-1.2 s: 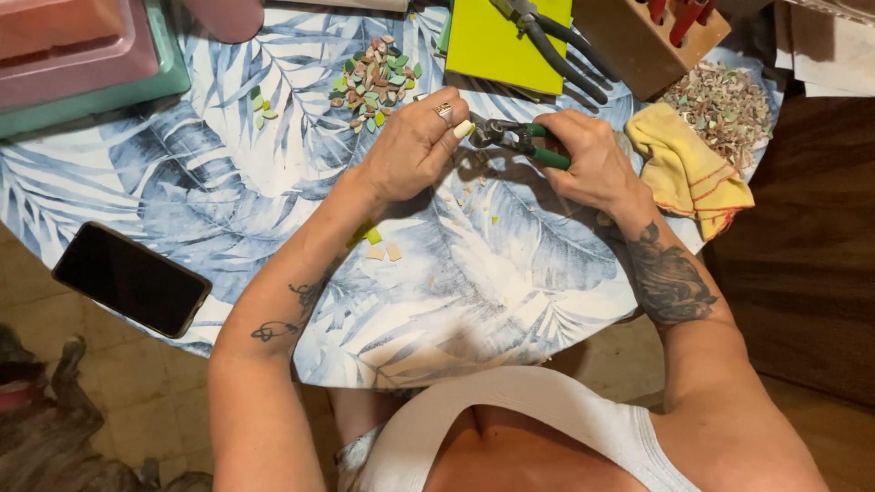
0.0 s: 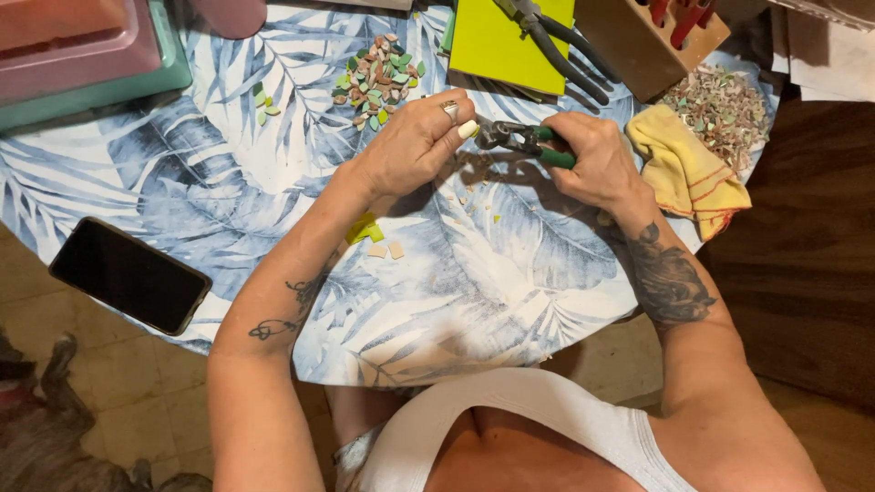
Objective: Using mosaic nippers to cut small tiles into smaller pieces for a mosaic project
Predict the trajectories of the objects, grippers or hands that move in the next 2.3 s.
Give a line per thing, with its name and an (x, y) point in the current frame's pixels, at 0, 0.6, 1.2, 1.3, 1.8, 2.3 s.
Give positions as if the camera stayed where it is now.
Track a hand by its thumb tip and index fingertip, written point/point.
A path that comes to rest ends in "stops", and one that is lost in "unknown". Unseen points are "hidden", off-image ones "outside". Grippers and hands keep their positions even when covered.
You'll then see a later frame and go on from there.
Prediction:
green-handled mosaic nippers: (525, 139) (526, 138) (524, 135) (522, 136) (525, 137) (536, 119)
right hand: (549, 144)/(547, 148) (557, 151)/(543, 137) (553, 153)/(537, 129) (549, 154)/(536, 127) (551, 153)/(539, 136) (552, 139)/(548, 125)

